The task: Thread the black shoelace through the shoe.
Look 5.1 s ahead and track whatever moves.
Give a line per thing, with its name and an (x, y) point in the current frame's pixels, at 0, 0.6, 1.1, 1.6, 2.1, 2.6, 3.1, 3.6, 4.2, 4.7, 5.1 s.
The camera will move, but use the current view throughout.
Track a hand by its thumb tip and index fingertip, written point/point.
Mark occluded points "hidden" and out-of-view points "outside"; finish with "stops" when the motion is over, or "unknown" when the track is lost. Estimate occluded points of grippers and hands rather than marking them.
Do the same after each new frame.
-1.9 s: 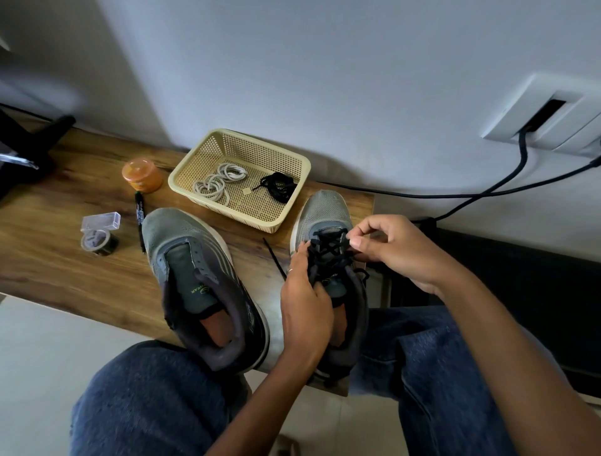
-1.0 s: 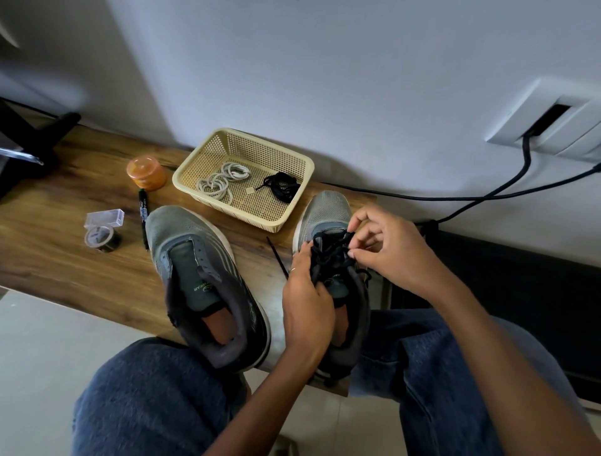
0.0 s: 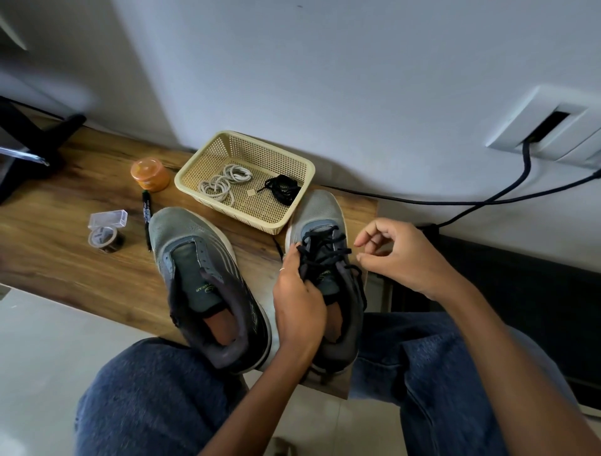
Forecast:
left hand: (297, 285)/(300, 240) (299, 288)/(304, 241) (301, 284)/(302, 239) (300, 286)/(304, 238) (310, 287)/(306, 242) (309, 283)/(307, 241) (314, 281)/(302, 240) (308, 283)/(299, 240) stops
right hand: (357, 258)/(355, 249) (354, 253)/(353, 255) (339, 256)/(337, 250) (353, 245)/(348, 249) (321, 228)/(324, 232) (302, 237)/(302, 243) (364, 219)/(353, 222) (343, 250)/(349, 254) (347, 247)/(353, 255) (312, 250)/(322, 253) (353, 225)/(354, 233)

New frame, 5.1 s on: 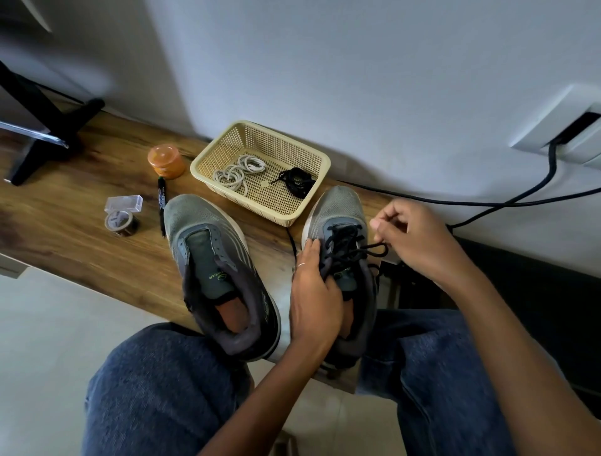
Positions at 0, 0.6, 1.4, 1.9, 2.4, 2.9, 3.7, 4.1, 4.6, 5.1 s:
black shoelace: (348, 250) (345, 247) (345, 249) (344, 248) (345, 248) (344, 247) (343, 246) (342, 246) (344, 247) (327, 250)
right hand: (369, 220)/(370, 228) (364, 229)/(363, 232) (364, 261)/(359, 259) (365, 260)/(367, 258) (365, 263)/(358, 255) (366, 252)/(368, 253) (371, 239)/(378, 239) (366, 251)/(374, 247) (377, 238)/(365, 228) (320, 244)/(331, 251)

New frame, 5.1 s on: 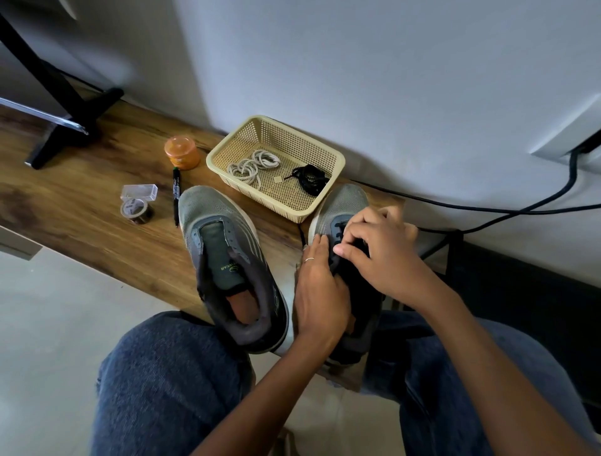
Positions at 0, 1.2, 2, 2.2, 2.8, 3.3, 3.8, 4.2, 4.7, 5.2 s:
black shoelace: (339, 247) (344, 246) (343, 248) (343, 250) (349, 250) (346, 251) (343, 249) (342, 251) (353, 253) (352, 251)
left hand: (325, 274)/(320, 231) (324, 274)/(321, 232) (326, 269)/(320, 233) (325, 273)/(319, 233) (322, 278)/(318, 233) (329, 278)/(334, 243) (338, 263)/(330, 237) (326, 277)/(331, 242) (326, 285)/(327, 235) (322, 277)/(327, 233)
right hand: (332, 242)/(343, 249) (337, 245)/(347, 256) (319, 259)/(344, 267) (329, 259)/(345, 268) (353, 252)/(355, 256) (337, 224)/(353, 247) (334, 249)/(343, 264) (330, 246)/(344, 258) (384, 261)/(376, 251) (395, 238)/(385, 237)

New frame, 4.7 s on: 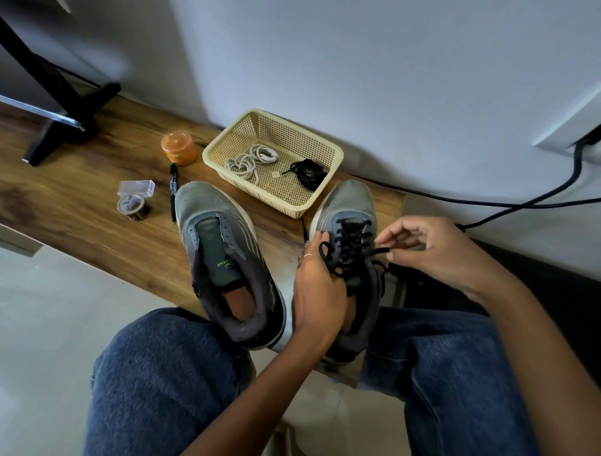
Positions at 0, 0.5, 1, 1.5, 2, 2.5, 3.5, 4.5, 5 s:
left hand: (325, 282)/(327, 230) (321, 273)/(326, 229) (327, 259)/(327, 258) (322, 255)/(316, 267) (335, 272)/(324, 258) (335, 265)/(324, 252) (327, 252)/(319, 263) (324, 247)/(327, 248) (321, 251)/(313, 262)
right hand: (384, 258)/(375, 247) (395, 234)/(385, 233) (396, 243)/(402, 229) (358, 267)/(381, 270) (383, 260)/(387, 265) (405, 243)/(411, 249) (363, 283)/(377, 281) (375, 265)/(384, 272) (382, 264)/(390, 274)

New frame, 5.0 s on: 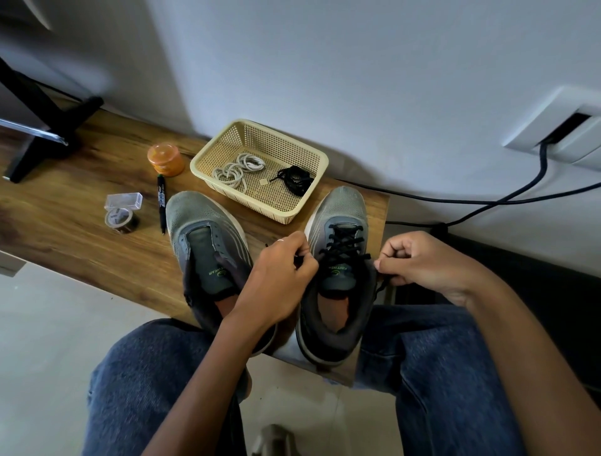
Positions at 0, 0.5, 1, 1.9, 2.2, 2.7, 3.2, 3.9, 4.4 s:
left hand: (310, 254)/(303, 265) (313, 252)/(306, 261) (327, 268)/(327, 229) (316, 274)/(325, 225) (315, 274)/(324, 226) (321, 271)/(322, 229) (316, 272)/(321, 230) (320, 267)/(316, 229) (314, 269)/(316, 228)
right hand: (369, 264)/(377, 273) (369, 264)/(379, 271) (354, 254)/(357, 261) (331, 233)/(334, 240) (332, 234)/(333, 241) (357, 238)/(356, 237) (362, 254)/(362, 257) (354, 253)/(354, 252) (355, 243)/(356, 245)

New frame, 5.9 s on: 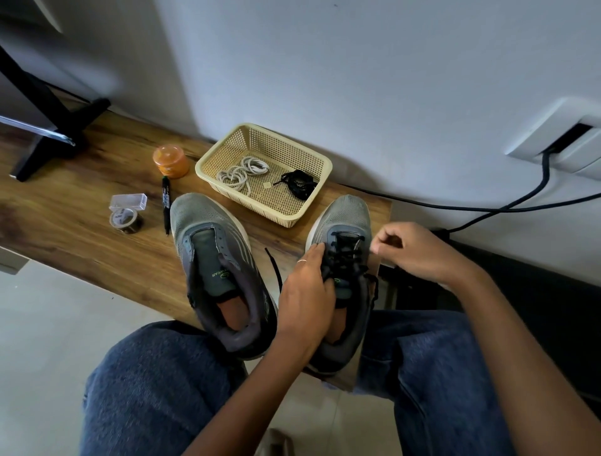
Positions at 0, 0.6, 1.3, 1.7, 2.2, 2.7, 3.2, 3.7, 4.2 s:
left hand: (322, 276)/(322, 237) (316, 277)/(324, 234) (317, 275)/(322, 233) (315, 274)/(320, 235) (343, 279)/(328, 259) (303, 248)/(297, 274) (296, 267)/(293, 284) (310, 259)/(308, 269) (314, 263)/(315, 271)
right hand: (368, 247)/(368, 254) (361, 259)/(361, 262) (361, 256)/(362, 260) (351, 286)/(360, 264) (362, 287)/(379, 291) (394, 256)/(399, 282) (398, 267)/(406, 289) (377, 264)/(389, 284) (377, 270)/(383, 276)

